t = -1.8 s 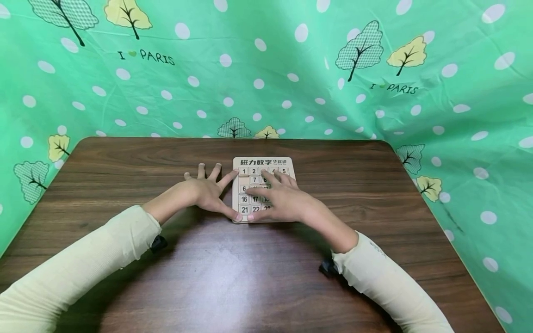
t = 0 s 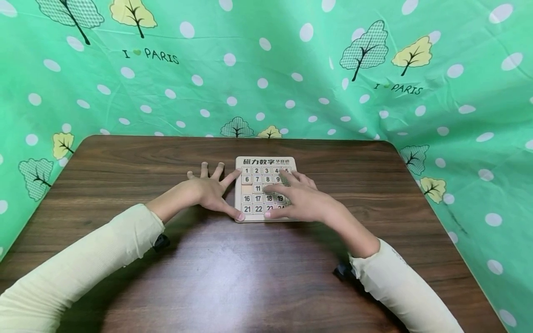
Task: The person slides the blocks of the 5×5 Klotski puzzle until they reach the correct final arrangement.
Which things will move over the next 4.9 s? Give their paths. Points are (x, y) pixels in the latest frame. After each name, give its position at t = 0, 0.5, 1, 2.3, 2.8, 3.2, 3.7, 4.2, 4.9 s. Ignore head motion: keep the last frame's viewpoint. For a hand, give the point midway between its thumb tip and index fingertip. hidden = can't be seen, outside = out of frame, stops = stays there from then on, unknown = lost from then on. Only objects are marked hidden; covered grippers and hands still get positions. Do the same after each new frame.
wooden number tile 11: (258, 189) (253, 189) (247, 188) stops
right hand: (273, 202) (263, 204) (257, 205) (279, 204) (280, 205) (278, 205) (274, 205) stops

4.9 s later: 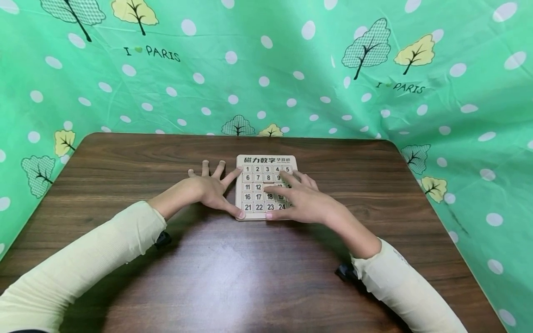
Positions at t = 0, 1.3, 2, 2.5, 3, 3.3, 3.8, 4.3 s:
right hand: (273, 203) (291, 203) (289, 203) unknown

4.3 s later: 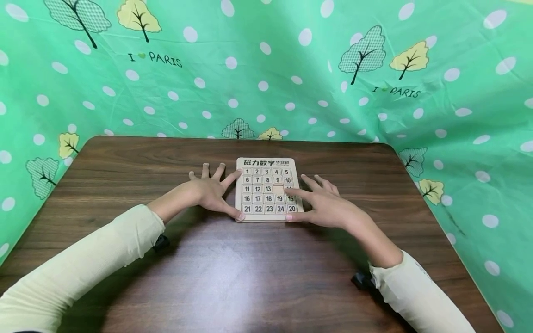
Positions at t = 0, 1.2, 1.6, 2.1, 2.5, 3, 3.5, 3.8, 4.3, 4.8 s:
wooden number tile 14: (289, 190) (283, 188) (281, 188) stops

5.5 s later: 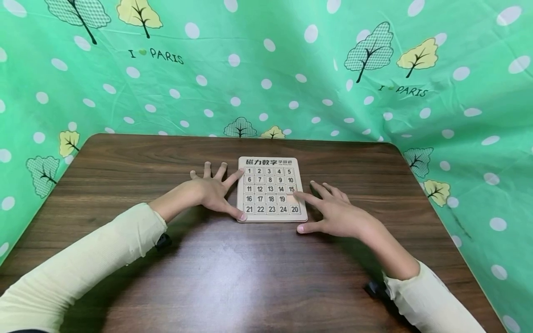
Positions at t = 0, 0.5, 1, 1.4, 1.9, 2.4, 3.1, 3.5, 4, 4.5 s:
wooden number tile 20: (295, 210) (295, 210) (294, 209) (294, 208) (294, 206) (294, 204) (293, 201) stops
right hand: (303, 210) (306, 218) (306, 224) unknown

